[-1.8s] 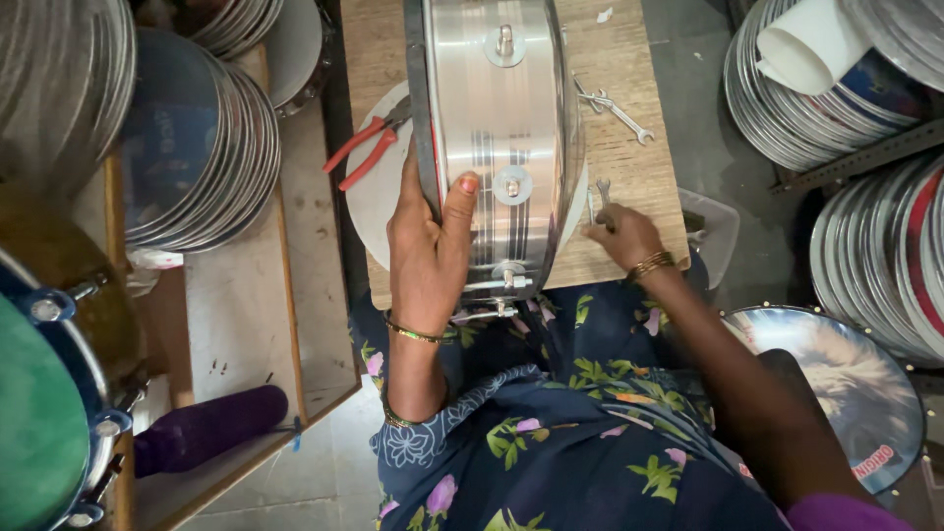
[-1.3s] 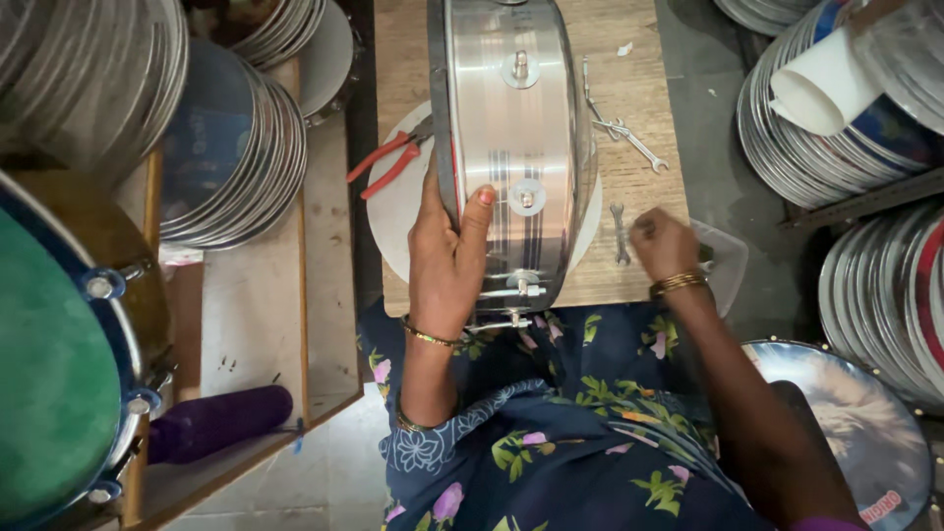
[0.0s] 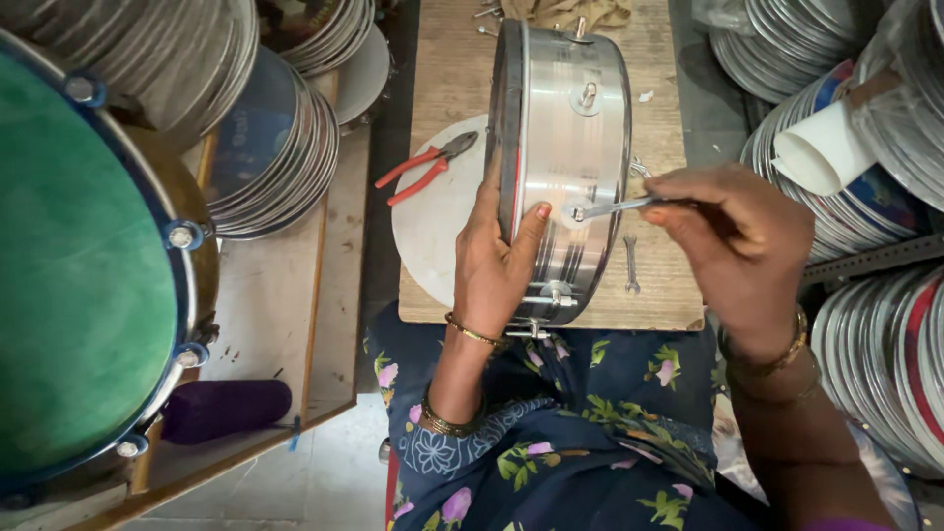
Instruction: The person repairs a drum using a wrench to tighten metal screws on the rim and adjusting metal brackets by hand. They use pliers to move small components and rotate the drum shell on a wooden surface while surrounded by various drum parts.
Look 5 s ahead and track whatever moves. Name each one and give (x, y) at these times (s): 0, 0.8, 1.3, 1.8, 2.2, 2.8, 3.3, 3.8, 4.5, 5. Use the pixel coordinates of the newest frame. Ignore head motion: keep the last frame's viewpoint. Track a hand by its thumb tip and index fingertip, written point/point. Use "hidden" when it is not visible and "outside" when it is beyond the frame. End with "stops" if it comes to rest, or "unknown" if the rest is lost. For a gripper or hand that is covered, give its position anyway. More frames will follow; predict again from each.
silver metal drum: (561, 170) (564, 167) (561, 168) (562, 168) (562, 169) (558, 170) (555, 171) (550, 171) (547, 176) (541, 177)
metal tension hook: (617, 207) (540, 211) (531, 210) (541, 204) (549, 203) (540, 209) (524, 213) (528, 218) (528, 221) (509, 228)
left hand: (543, 205)/(500, 147) (553, 228)/(507, 156) (536, 219)/(523, 194) (532, 211)/(519, 187) (531, 212)/(516, 187) (528, 210)/(515, 187) (532, 216)/(496, 175) (520, 212)/(507, 188) (521, 216)/(501, 190) (518, 220)/(490, 208)
right hand: (648, 209)/(661, 194) (613, 212)/(614, 203) (594, 220)/(601, 194) (609, 209)/(602, 182) (605, 209)/(602, 186) (601, 220)/(601, 210) (595, 205)/(595, 185) (604, 209)/(607, 175) (592, 211)/(596, 196) (590, 211)/(590, 191)

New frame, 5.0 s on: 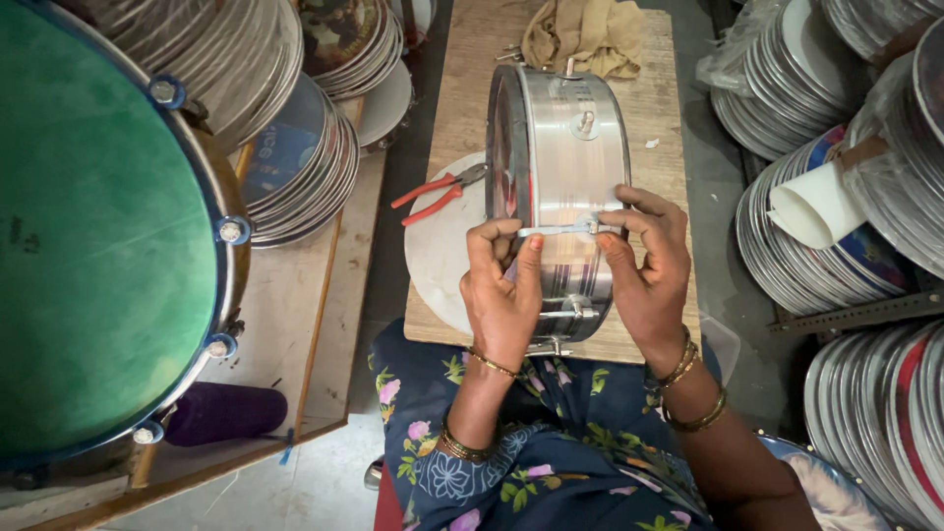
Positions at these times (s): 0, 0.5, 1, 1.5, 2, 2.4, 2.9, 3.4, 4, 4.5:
left hand: (535, 239)/(510, 224) (529, 235)/(508, 222) (552, 248)/(484, 194) (538, 242)/(512, 207) (515, 234)/(503, 220) (511, 233)/(501, 221) (516, 232)/(506, 221) (545, 247)/(503, 202) (534, 241)/(525, 224) (526, 241)/(515, 219)
right hand: (602, 236)/(604, 218) (601, 233)/(606, 218) (604, 227)/(604, 214) (597, 229)/(605, 215) (593, 222)/(590, 201) (596, 226)/(600, 211) (605, 233)/(621, 204) (612, 218)/(612, 205) (609, 228)/(617, 193) (606, 236)/(610, 219)

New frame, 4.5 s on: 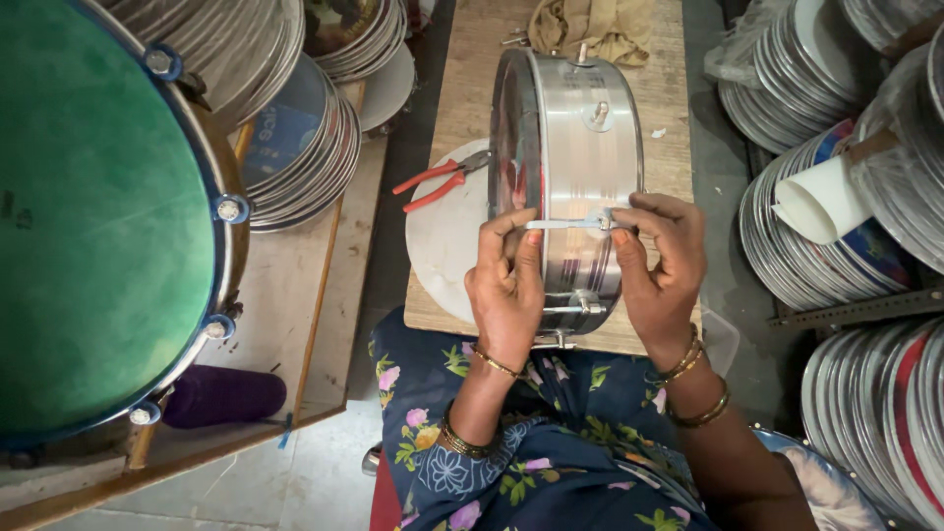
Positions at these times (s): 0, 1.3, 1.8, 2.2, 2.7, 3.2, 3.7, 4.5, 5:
silver metal drum: (566, 189) (566, 194) (566, 185) (560, 182) (580, 186) (582, 184) (582, 183) (576, 175) (585, 170)
metal tension hook: (563, 224) (590, 223) (569, 215) (570, 216) (585, 221) (583, 221) (578, 217) stops
left hand: (534, 235)/(523, 213) (566, 236)/(556, 214) (557, 226)/(527, 189) (554, 223)/(559, 192) (562, 228)/(576, 204) (563, 230)/(570, 205) (570, 232)/(520, 175) (554, 221)/(524, 169) (555, 214)/(536, 156)
right hand: (616, 232)/(621, 214) (632, 222)/(636, 206) (616, 230)/(616, 216) (609, 229)/(615, 221) (619, 239)/(630, 223) (617, 238)/(627, 216) (624, 234)/(633, 220) (606, 241)/(620, 223) (601, 246)/(618, 226)

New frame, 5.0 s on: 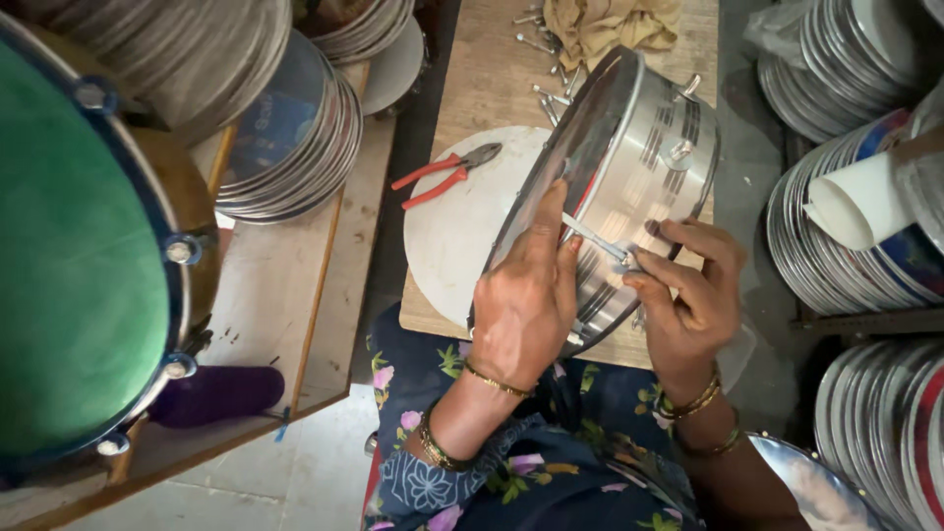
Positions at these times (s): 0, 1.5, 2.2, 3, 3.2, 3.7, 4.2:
silver metal drum: (608, 195) (563, 203) (573, 211) (558, 207) stops
metal tension hook: (593, 239) (608, 228) (595, 230) (577, 251) (572, 259) (554, 235) (553, 238)
small metal bolt: hidden hidden hidden hidden hidden (627, 187) (608, 234)
left hand: (572, 242)/(554, 180) (616, 242)/(584, 232) (611, 238)/(581, 213) (586, 284)/(548, 224) (589, 288)/(545, 225) (532, 263)/(504, 206) (533, 267)/(506, 209)
right hand: (620, 276)/(641, 256) (598, 166)/(600, 106) (625, 241)/(607, 212) (605, 265)/(594, 244) (599, 263)/(590, 248) (641, 202)/(631, 172) (607, 242)/(606, 222)

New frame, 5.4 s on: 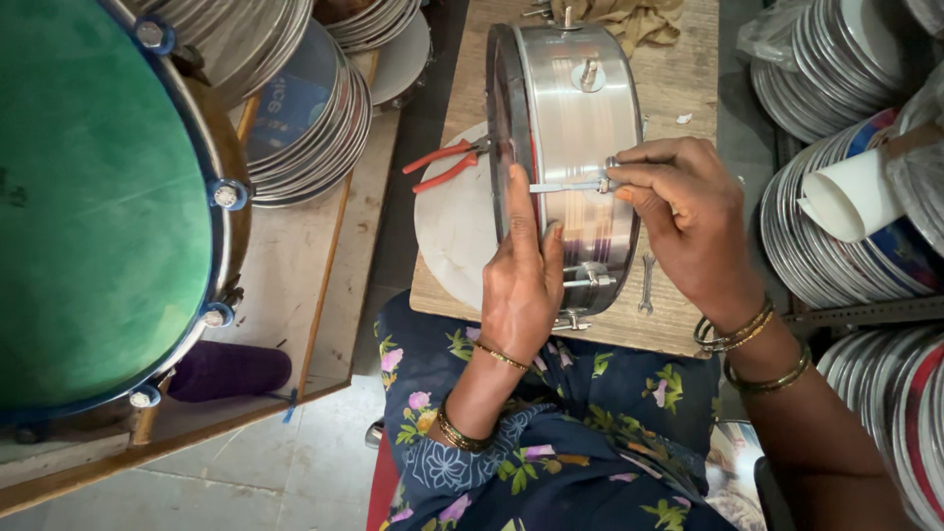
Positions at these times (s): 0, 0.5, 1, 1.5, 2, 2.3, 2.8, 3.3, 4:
silver metal drum: (565, 170) (570, 159) (582, 163) (598, 166) (595, 171) (596, 175) (595, 178) (592, 177) (584, 176)
metal tension hook: (565, 187) (576, 186) (575, 177) (587, 179) (591, 180) (595, 183) (586, 175) (586, 188) (579, 184)
small metal bolt: (617, 184) (625, 186) (629, 187) (648, 188) (642, 186) (645, 191) (642, 189) (644, 194) (633, 188)
left hand: (556, 228)/(508, 169) (561, 225)/(522, 165) (558, 214)/(525, 152) (574, 217)/(530, 154) (574, 215)/(542, 149) (574, 217)/(547, 153) (567, 216)/(522, 154) (562, 215)/(535, 155) (555, 214)/(530, 156)
right hand: (618, 187)/(611, 168) (632, 189)/(625, 170) (619, 207)/(625, 169) (639, 193)/(641, 176) (635, 199)/(639, 171) (637, 203)/(644, 182) (636, 198)/(641, 181) (636, 205)/(639, 184) (634, 198)/(635, 173)

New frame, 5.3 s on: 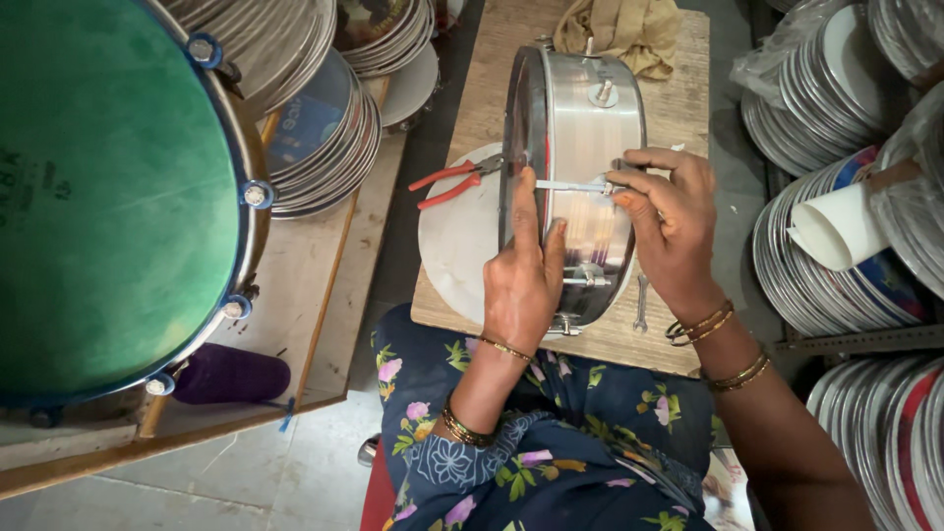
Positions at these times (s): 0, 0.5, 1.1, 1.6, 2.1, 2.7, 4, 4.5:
silver metal drum: (574, 184) (584, 181) (602, 184) (603, 181) (602, 183) (603, 184) (606, 196) (586, 204)
metal tension hook: (571, 186) (576, 190) (591, 195) (591, 199) (592, 204) (592, 202) (587, 216) (575, 270)
small metal bolt: (619, 189) (632, 196) (651, 203) (649, 213) (648, 214) (647, 214) (641, 227) (611, 275)
left hand: (559, 227)/(520, 173) (560, 224)/(525, 173) (569, 228)/(545, 170) (572, 232)/(542, 174) (573, 236)/(546, 179) (572, 235)/(543, 180) (536, 206)/(509, 152) (574, 182)/(541, 127)
right hand: (614, 195)/(614, 177) (626, 207)/(627, 184) (639, 210)/(650, 193) (640, 215)/(649, 207) (652, 217)/(648, 207) (639, 218)/(644, 205) (634, 224)/(638, 219) (602, 275)/(614, 263)

